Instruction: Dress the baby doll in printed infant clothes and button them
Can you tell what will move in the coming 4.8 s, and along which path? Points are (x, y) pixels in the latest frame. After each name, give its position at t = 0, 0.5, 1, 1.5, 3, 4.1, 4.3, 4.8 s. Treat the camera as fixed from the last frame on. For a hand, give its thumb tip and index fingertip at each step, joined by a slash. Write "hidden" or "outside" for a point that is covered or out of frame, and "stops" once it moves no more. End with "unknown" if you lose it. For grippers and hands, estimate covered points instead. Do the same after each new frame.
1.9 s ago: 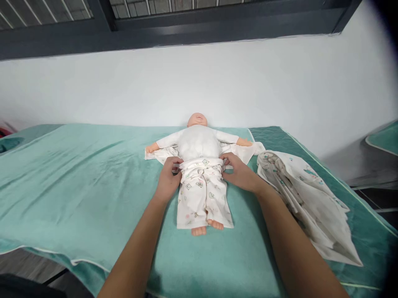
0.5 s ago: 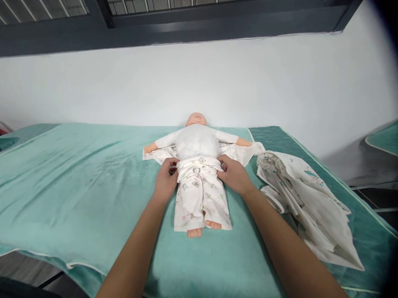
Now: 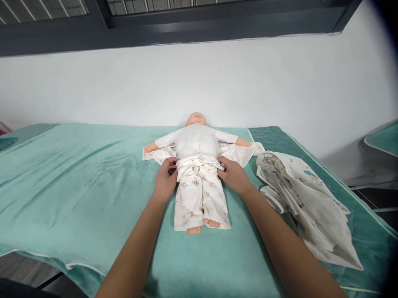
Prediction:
white baby pants with small pastel print: (200, 189) (200, 187) (201, 190) (201, 193) (198, 186) (198, 192) (201, 198) (198, 199)
left hand: (180, 168)/(180, 162) (181, 168)/(181, 159) (180, 173)/(180, 172) (177, 176)/(180, 174) (179, 167)/(183, 163) (179, 195)/(182, 187) (180, 192)/(183, 183) (179, 200)/(184, 198)
right hand: (218, 169)/(214, 167) (216, 166)/(215, 166) (217, 167)/(216, 166) (222, 171)/(216, 169) (210, 168)/(215, 171) (214, 173)/(215, 172) (217, 188)/(218, 187) (208, 195)/(213, 189)

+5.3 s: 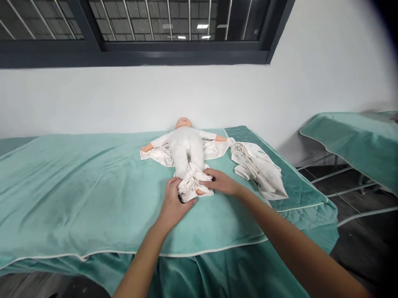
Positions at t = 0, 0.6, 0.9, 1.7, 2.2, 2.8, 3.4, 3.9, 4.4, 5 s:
white baby pants with small pastel print: (193, 183) (191, 204) (183, 237) hidden hidden outside hidden (162, 94) (158, 189) (161, 181)
left hand: (192, 198)/(183, 182) (182, 212)/(181, 195) (153, 246)/(166, 217) unknown
right hand: (200, 184)/(203, 182) (204, 209)/(202, 202) (209, 221)/(221, 208) unknown

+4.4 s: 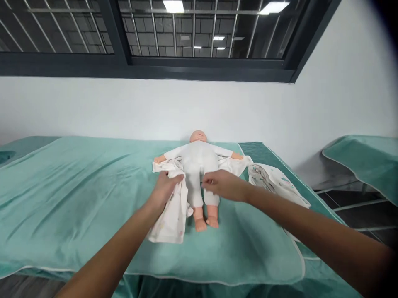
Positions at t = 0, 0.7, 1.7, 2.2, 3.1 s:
baby doll with white cloth body: (200, 161) (198, 156) (133, 158) stops
white baby pants with small pastel print: (172, 211) (174, 200) (174, 200) (172, 214) (223, 176)
white baby shirt with small pastel print: (231, 166) (231, 166) (231, 166) (205, 173) (240, 175)
left hand: (184, 174)/(173, 173) (191, 151)/(191, 157) (122, 156)/(128, 162) (176, 201)/(174, 192) (208, 171)/(210, 165)
right hand: (202, 187)/(205, 192) (198, 134)/(202, 141) (147, 141)/(157, 141) (190, 161)/(196, 161) (254, 198)/(250, 193)

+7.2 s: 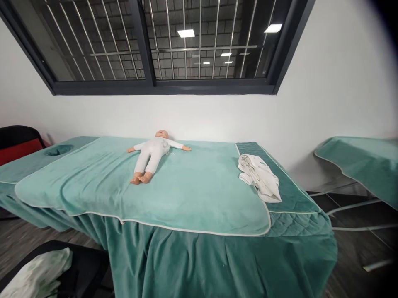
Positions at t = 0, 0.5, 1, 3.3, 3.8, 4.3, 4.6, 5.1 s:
white baby shirt with teal print: (258, 179) (258, 179) (258, 179) (213, 172) (208, 172) (213, 171) (213, 172) (212, 168)
white baby pants with teal print: (262, 165) (262, 165) (262, 165) hidden (221, 161) (248, 169) (264, 174) (271, 179)

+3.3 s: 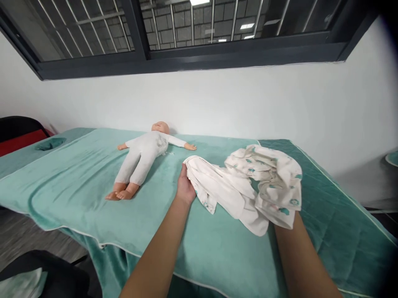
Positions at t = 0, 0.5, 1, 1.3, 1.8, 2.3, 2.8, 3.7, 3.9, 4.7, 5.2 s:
white baby shirt with teal print: (224, 189) (217, 188) (224, 188) (224, 189) (223, 189) (214, 185) (233, 194) (226, 199) (225, 198) (224, 194) (222, 183)
white baby pants with teal print: hidden (238, 173) (282, 188) (310, 199) (326, 211) stops
left hand: (187, 162)/(200, 161) (191, 162)/(201, 161) (192, 161)/(201, 161) (193, 161)/(201, 161) (204, 159)/(202, 158) (184, 153)/(194, 148) (181, 162)/(181, 162) (215, 180)/(211, 173) (216, 177)/(208, 169) (211, 170)/(205, 161) (212, 162)/(206, 155)

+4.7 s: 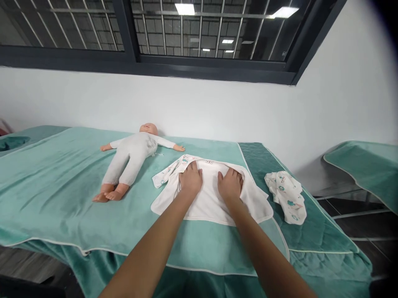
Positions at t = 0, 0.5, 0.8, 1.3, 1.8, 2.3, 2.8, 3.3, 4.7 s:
white baby shirt with teal print: (211, 190) (209, 181) (208, 181) (208, 181) (208, 176) (209, 175) (208, 176) (209, 176) (218, 175)
left hand: (200, 169)/(195, 161) (200, 162)/(195, 156) (200, 162)/(195, 156) (201, 163)/(195, 157) (200, 157)/(195, 153) (202, 158)/(196, 154) (202, 158)/(197, 155) (201, 159)/(197, 158) (182, 181)/(184, 176)
right hand: (222, 173)/(228, 169) (219, 165)/(226, 158) (216, 163)/(225, 157) (215, 164)/(224, 159) (216, 160)/(225, 154) (217, 160)/(221, 158) (213, 161)/(211, 159) (214, 160)/(213, 156) (191, 160)/(193, 157)

